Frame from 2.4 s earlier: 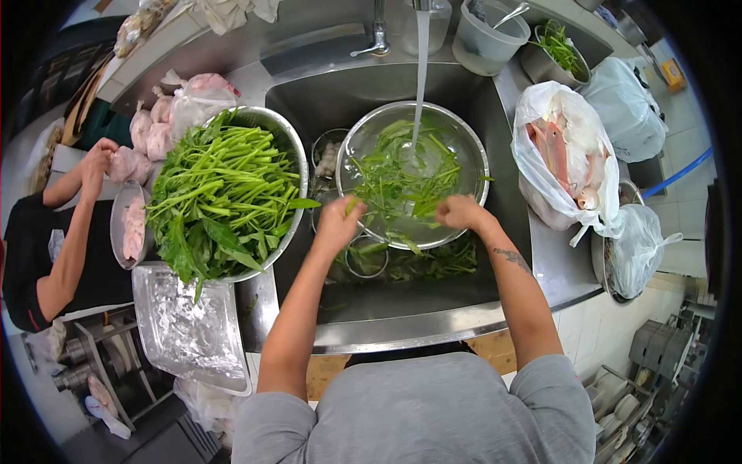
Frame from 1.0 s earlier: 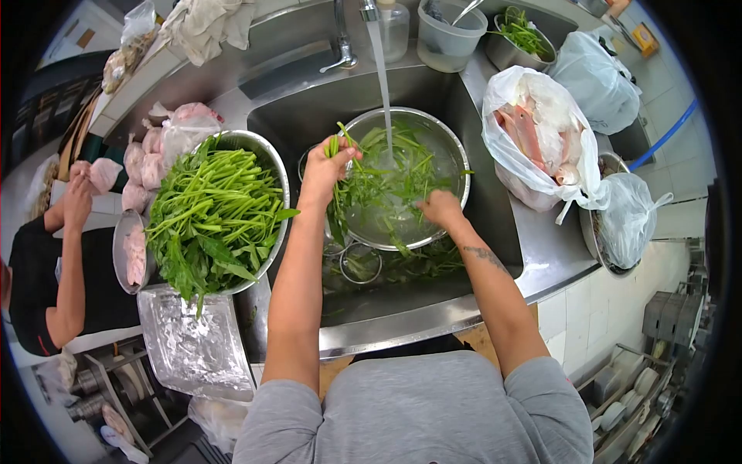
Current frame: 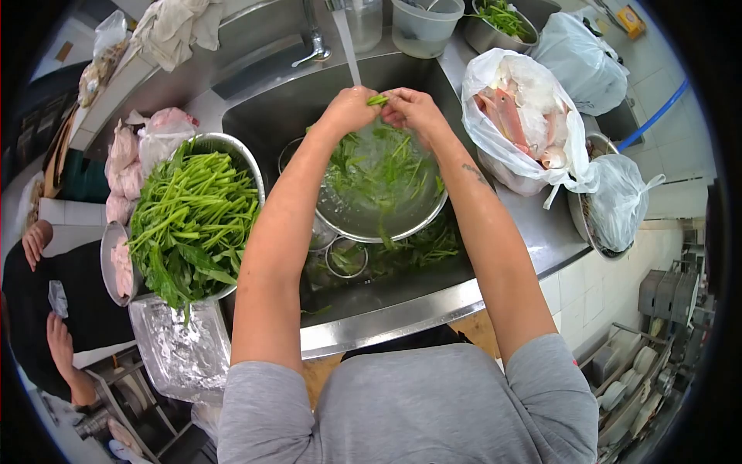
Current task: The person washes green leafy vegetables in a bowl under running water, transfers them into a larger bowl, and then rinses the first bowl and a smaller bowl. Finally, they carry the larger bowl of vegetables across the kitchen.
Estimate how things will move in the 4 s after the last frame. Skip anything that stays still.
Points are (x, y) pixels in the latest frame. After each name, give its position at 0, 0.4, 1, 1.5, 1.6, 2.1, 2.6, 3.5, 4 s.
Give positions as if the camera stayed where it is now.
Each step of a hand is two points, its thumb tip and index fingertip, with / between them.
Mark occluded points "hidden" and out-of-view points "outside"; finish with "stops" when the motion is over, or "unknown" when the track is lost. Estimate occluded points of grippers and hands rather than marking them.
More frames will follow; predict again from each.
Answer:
small bunch of green stalks: (357, 128) (320, 192) (323, 239) (161, 290) (99, 265) (181, 214) (181, 214) hidden hidden
large handful of leafy greens: (385, 172) (385, 172) (385, 172) (385, 172) (385, 172) (385, 172) (384, 161) (424, 206) (445, 211)
left hand: (380, 104)/(372, 108) (324, 169)/(330, 175) (328, 215)/(331, 216) (170, 251)/(169, 246) (121, 215)/(119, 208) (252, 162)/(241, 131) (374, 138)/(357, 120) (425, 220)/(424, 197) (424, 200)/(424, 197)
right hand: (387, 99)/(380, 101) (376, 148)/(376, 154) (356, 218)/(356, 217) (384, 230)/(382, 207) (378, 230)/(375, 211) (402, 146)/(403, 142) (403, 154)/(415, 135) (422, 189)/(419, 192) (450, 192)/(452, 182)

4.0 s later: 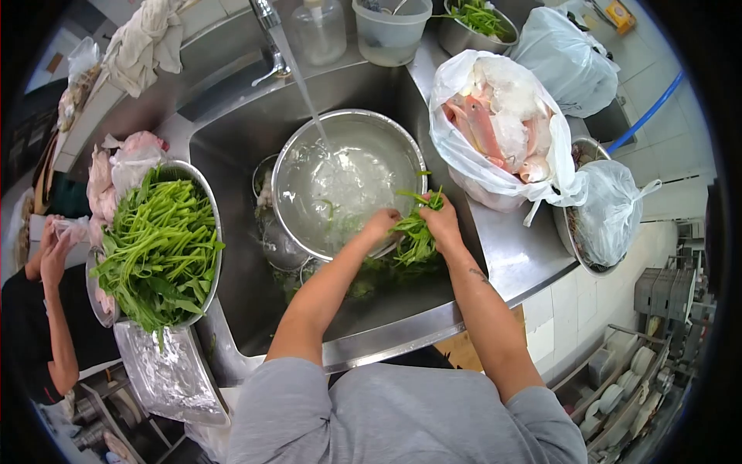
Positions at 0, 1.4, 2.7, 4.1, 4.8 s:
large steel mixing bowl: (349, 186) (349, 186) (349, 186) (333, 208) (366, 228)
large handful of leafy greens: (417, 230) (421, 222) (376, 216) (404, 220) (415, 239)
left hand: (397, 217)/(398, 213) (370, 278)/(365, 276) (388, 215)/(381, 209) (284, 230)/(283, 222) (311, 284)/(314, 276)
right hand: (421, 210)/(425, 199) (416, 210)/(432, 186) (402, 206)/(396, 201) (424, 198)/(408, 196) (447, 212)/(421, 203)

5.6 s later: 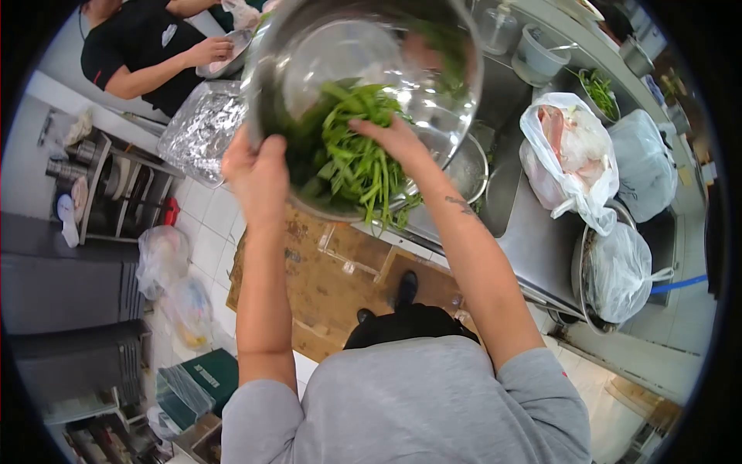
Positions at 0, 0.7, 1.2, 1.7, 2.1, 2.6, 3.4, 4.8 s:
large steel mixing bowl: (363, 99) (277, 215) (291, 202) (293, 215) (351, 92) (495, 50) (447, 18) (192, 292)
large handful of leafy greens: (359, 151) (329, 236) (359, 198) (337, 232) (390, 127) (440, 140) (443, 163) (443, 163)
left hand: (275, 141)/(273, 128) (232, 295)/(223, 284) (275, 289)/(280, 283) (273, 306)/(276, 300) (296, 175)/(276, 153) (433, 47)/(453, 18) (357, 21)/outside (182, 333)/(176, 326)
right hand: (355, 126)/(371, 113) (256, 198)/(255, 192) (337, 217)/(301, 159) (340, 256)/(308, 228) (427, 151)/(423, 109) (459, 164)/(467, 130) (447, 135)/(447, 128) (235, 234)/(248, 236)

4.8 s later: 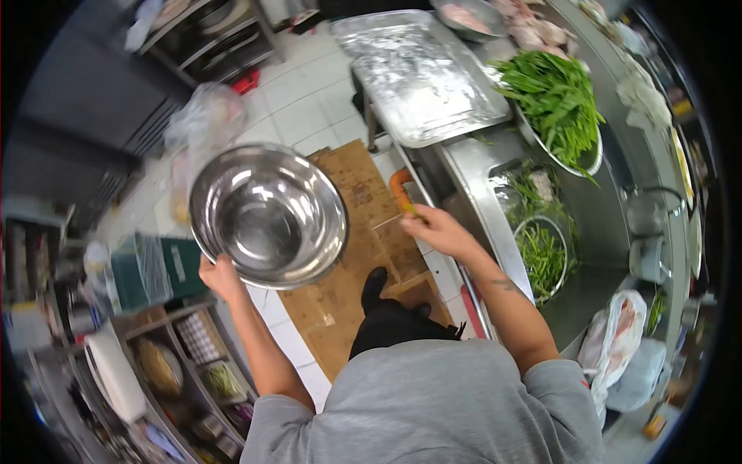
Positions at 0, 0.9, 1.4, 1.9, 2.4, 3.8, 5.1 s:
left hand: (226, 259)/(219, 242) (427, 129)/(425, 126) (420, 154)/(415, 152) (563, 234)/(564, 228) (515, 238)/(518, 219) (566, 284)/(569, 278) (529, 197)/(526, 194)
right hand: (407, 223)/(408, 229) (567, 268)/(570, 260) (530, 284)/(532, 272) (553, 270)/(550, 264) (512, 292)/(508, 300) (546, 300)/(537, 299) (546, 285)/(553, 280)

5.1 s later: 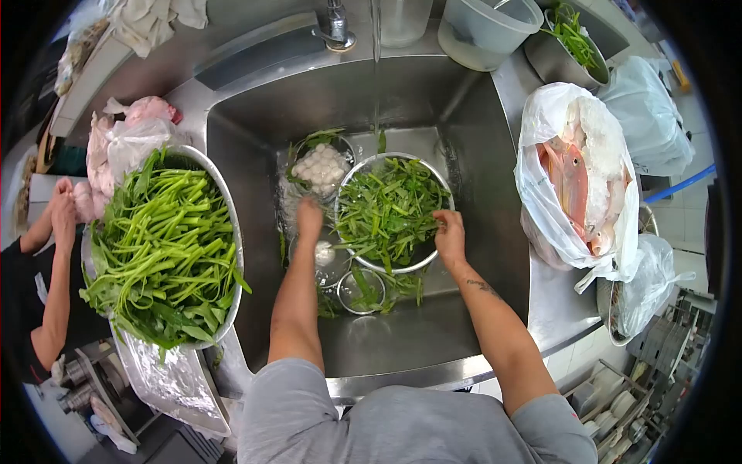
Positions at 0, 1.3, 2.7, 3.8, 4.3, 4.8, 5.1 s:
medium steel colander bowl: (393, 212) (388, 150) (385, 154) (389, 155) (394, 152) (396, 144) (391, 149)
large handful of leafy greens: (390, 211) (388, 146) (385, 146) (387, 150) (394, 146) (394, 140) (388, 146)
small round steel cup: (361, 290) (361, 290) (361, 290) (361, 290) (361, 290) (361, 290) (381, 298)
left hand: (317, 201)/(314, 200) (288, 115)/(293, 107) (380, 210)/(374, 207) (417, 310)/(413, 305) (375, 208)/(370, 197) (338, 286)/(332, 271) (385, 296)/(382, 279)
right hand: (442, 228)/(439, 215) (453, 219)/(451, 198) (446, 217)/(443, 199) stops

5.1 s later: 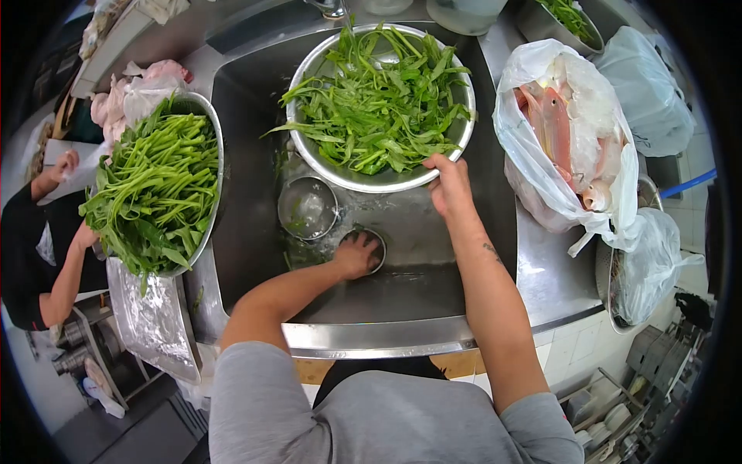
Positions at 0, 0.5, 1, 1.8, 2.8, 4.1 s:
large handful of leafy greens: (378, 104) (382, 105) (376, 111) (380, 116) (387, 120) (390, 107)
small round steel cup: (363, 251) (392, 234) stops
left hand: (372, 258)/(371, 240) (307, 223)/(304, 210) (286, 171)/(283, 166) (376, 270)/(380, 264) (368, 105)/(385, 96) (366, 192)/(369, 185)

